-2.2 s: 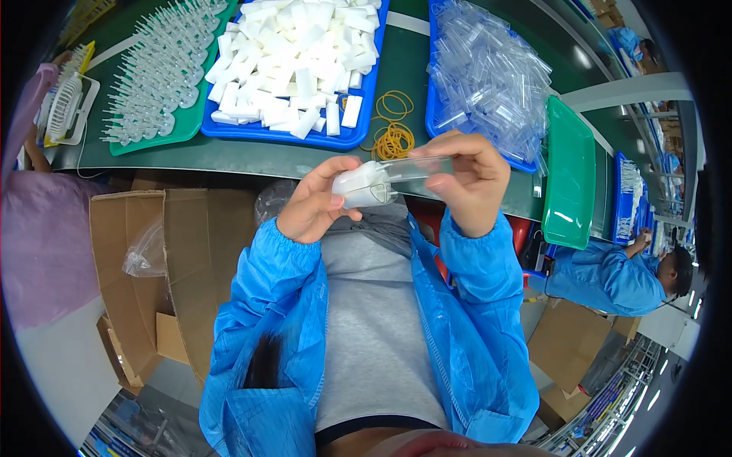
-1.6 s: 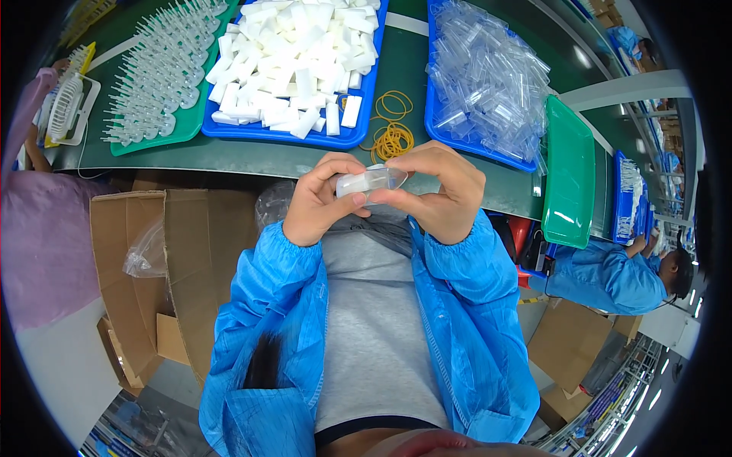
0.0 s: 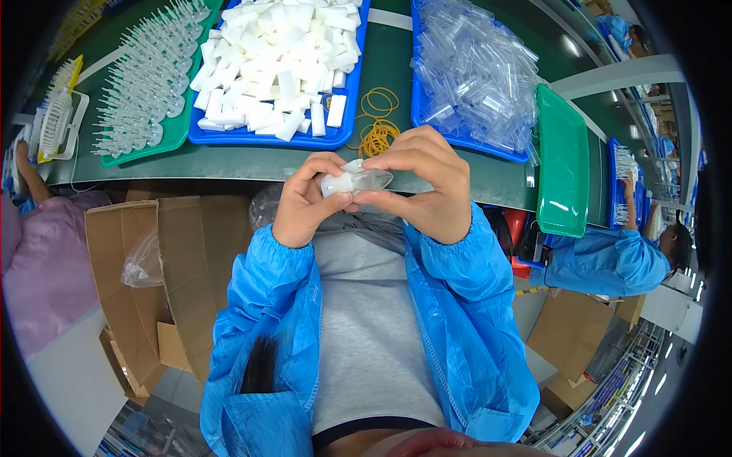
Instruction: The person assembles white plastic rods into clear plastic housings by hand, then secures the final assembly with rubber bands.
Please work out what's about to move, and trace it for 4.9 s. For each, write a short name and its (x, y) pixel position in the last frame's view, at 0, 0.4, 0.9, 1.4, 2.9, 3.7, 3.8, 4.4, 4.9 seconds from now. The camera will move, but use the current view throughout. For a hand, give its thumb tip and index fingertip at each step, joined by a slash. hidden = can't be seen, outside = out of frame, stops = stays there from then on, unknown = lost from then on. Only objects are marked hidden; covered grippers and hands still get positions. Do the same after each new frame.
clear pronged holder with white rods: (345, 183) (346, 182) (346, 180) (349, 185) (344, 182) (343, 184) (338, 189) (333, 199) (338, 194)
clear plastic sleeve: (368, 181) (364, 176) (389, 171) (379, 188) (378, 180) (383, 174) (378, 179) (378, 188) (372, 182)
left hand: (349, 196)/(343, 173) (348, 197)/(343, 172) (347, 195)/(342, 170) (353, 201)/(348, 176) (351, 192)/(347, 173) (319, 179)/(335, 156) (303, 177)/(332, 155) (286, 175)/(322, 173) (336, 190)/(341, 171)
right hand: (367, 200)/(374, 160) (363, 195)/(363, 157) (396, 187)/(395, 159) (366, 199)/(370, 179) (386, 191)/(379, 163) (391, 185)/(389, 157) (390, 190)/(386, 161) (382, 201)/(384, 174) (379, 195)/(378, 172)

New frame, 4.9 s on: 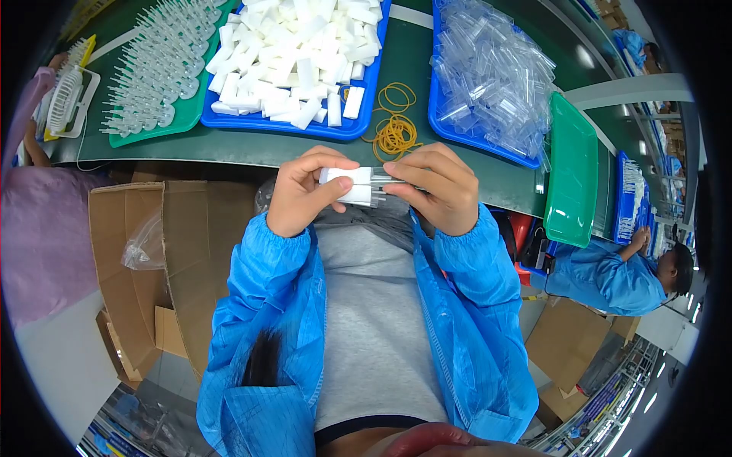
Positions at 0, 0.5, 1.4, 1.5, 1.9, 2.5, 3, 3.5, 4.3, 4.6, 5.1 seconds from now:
clear pronged holder with white rods: (350, 186) (350, 185) (364, 192) (365, 196) (369, 199) (369, 190) (345, 167) (351, 169) (356, 170) (365, 173) (362, 179)
clear plastic sleeve: (387, 176) (387, 174) (383, 180) (383, 183) (372, 186) hidden hidden hidden hidden hidden hidden
clear plastic sleeve: hidden hidden hidden hidden hidden hidden hidden (458, 108) (458, 120) (392, 153) (370, 171)
left hand: (348, 182)/(355, 163) (304, 165)/(347, 148) (322, 163)/(352, 159) (322, 170)/(356, 164) (333, 179)/(367, 171) (351, 206)/(358, 176) (339, 191)/(335, 143) (343, 188)/(341, 145) (346, 187)/(346, 146) (356, 191)/(355, 151) (362, 193)/(363, 166)
right hand: (392, 189)/(394, 166) (407, 188)/(404, 164) (404, 194)/(392, 173) (405, 195)/(393, 174) (399, 197)/(389, 177) (396, 142)/(389, 113) (399, 98)/(401, 70) (471, 134)/(458, 120) (464, 139)/(463, 114) (407, 165)/(403, 133) (381, 181)/(380, 146)

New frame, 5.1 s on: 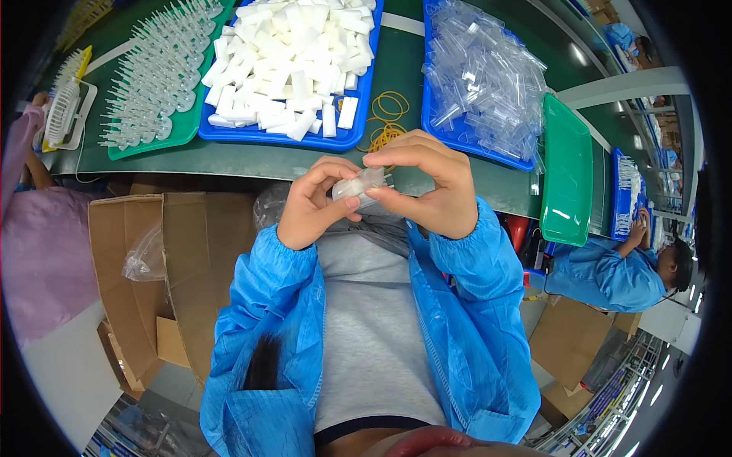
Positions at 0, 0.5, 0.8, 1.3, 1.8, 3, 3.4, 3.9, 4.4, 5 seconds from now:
clear pronged holder with white rods: (358, 189) (358, 189) (356, 187) (355, 188) (354, 193) (370, 207) (575, 158) (490, 176) (413, 187) (405, 184)
clear plastic sleeve: (366, 181) (372, 181) (386, 183) (380, 184) (382, 190) hidden hidden hidden hidden hidden
clear plastic sleeve: hidden hidden hidden hidden hidden (559, 168) (559, 168) (559, 168) (559, 168) (537, 206)
left hand: (359, 202)/(359, 175) (360, 202)/(357, 179) (357, 202)/(352, 178) (354, 200)/(353, 179) (354, 192)/(352, 187) (340, 209)/(346, 190) (375, 207)/(371, 153) (446, 192)/(440, 123) (406, 179)/(418, 164) (407, 200)/(405, 162)
right hand: (377, 190)/(374, 156) (392, 182)/(389, 165) (399, 197)/(387, 172) (396, 198)/(388, 166) (393, 204)/(390, 176) (388, 226)/(380, 197) (558, 164)/(584, 141) (481, 202)/(514, 135) (536, 185)/(555, 171) (524, 213)/(532, 208)

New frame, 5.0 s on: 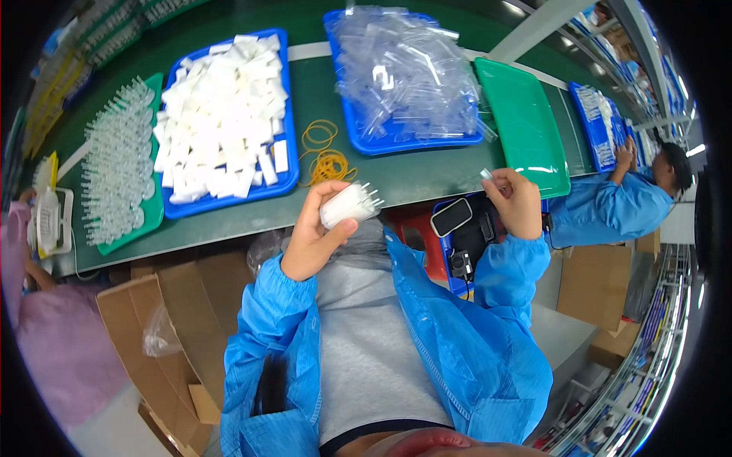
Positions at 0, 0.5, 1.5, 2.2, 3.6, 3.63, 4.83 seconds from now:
clear pronged holder with white rods: (349, 206) (326, 215) (328, 220) (327, 221) (327, 241) (324, 242) (348, 234)
clear plastic sleeve: (488, 177) (355, 207) (338, 208) (334, 215) (318, 227) (315, 228) hidden
left hand: (354, 220)/(343, 184) (343, 234)/(324, 191) (337, 231)/(327, 201) (335, 230)/(329, 207) (295, 246)/(321, 208) (295, 252)/(324, 212) (315, 237)/(329, 218)
right hand: (487, 186)/(494, 178) (368, 213)/(372, 175) (350, 217)/(357, 178) (356, 223)/(366, 189) (351, 229)/(346, 210) (348, 232)/(343, 212) (351, 248)/(335, 217)

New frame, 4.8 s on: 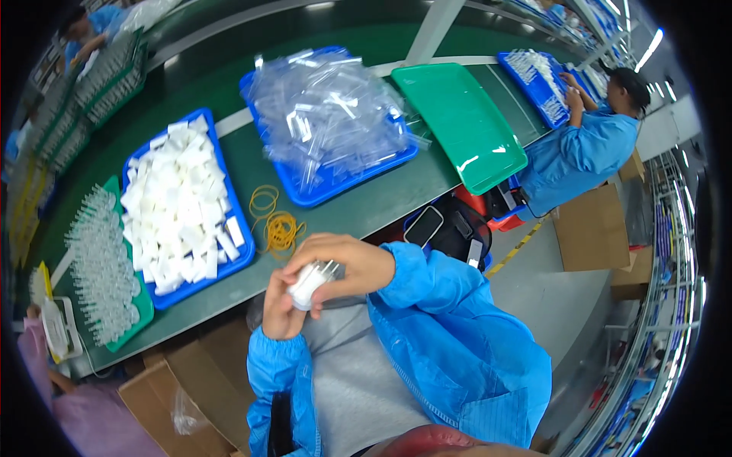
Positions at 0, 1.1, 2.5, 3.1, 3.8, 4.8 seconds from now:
clear pronged holder with white rods: (311, 283) (427, 74) (253, 282) (234, 281) (239, 286) (231, 312)
yellow rubber band: hidden hidden (257, 205) (267, 175) (276, 189) (265, 297)
left hand: (284, 294)/(294, 272) (288, 287)/(275, 254) (284, 282)/(267, 258) (206, 283)/(238, 247) (254, 290)/(253, 258) (264, 308)/(207, 260)
right hand: (315, 297)/(293, 273) (416, 84)/(429, 63) (270, 207)/(264, 197) (266, 170)/(264, 167) (270, 177)/(253, 175) (323, 251)/(285, 254)

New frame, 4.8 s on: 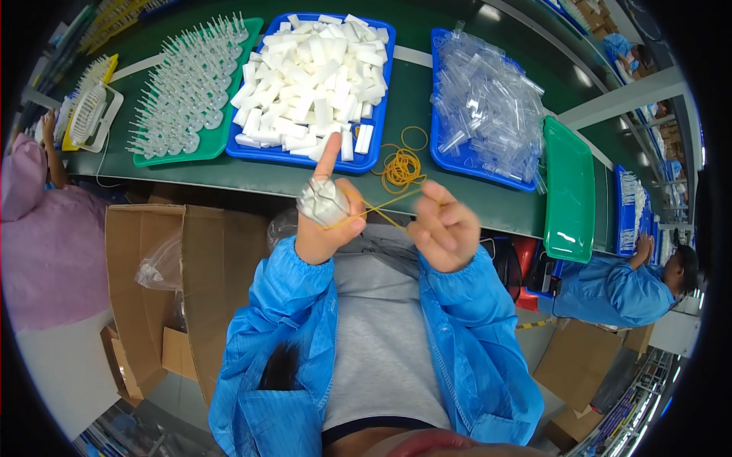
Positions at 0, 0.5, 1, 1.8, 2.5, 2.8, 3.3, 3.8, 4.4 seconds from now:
clear pronged holder with white rods: (324, 202) (379, 209) (386, 209) (575, 140) (561, 136) (567, 135) stops
yellow rubber band: (375, 210) (378, 207) (399, 208) hidden hidden hidden hidden hidden hidden
clear pronged plastic holder: hidden hidden hidden hidden (166, 153) (180, 150) (171, 148) (229, 126) (244, 130)
white plastic rod: hidden hidden hidden hidden hidden hidden (342, 94) (324, 105) (403, 207)
left hand: (368, 219)/(331, 142) (385, 221)/(362, 140) (371, 240)/(368, 179) (378, 224)/(364, 154) (198, 148)/(172, 146) (201, 140)/(185, 152) (184, 137)/(178, 142) (235, 139)/(229, 117) (231, 140)/(236, 114)
right hand: (455, 208)/(431, 187) (386, 220)/(387, 190) (406, 233)/(409, 184) (571, 137)/(584, 123) (568, 134)/(589, 113) (557, 137)/(581, 103) (391, 132)/(373, 100) (323, 113)/(326, 91) (398, 212)/(386, 170)

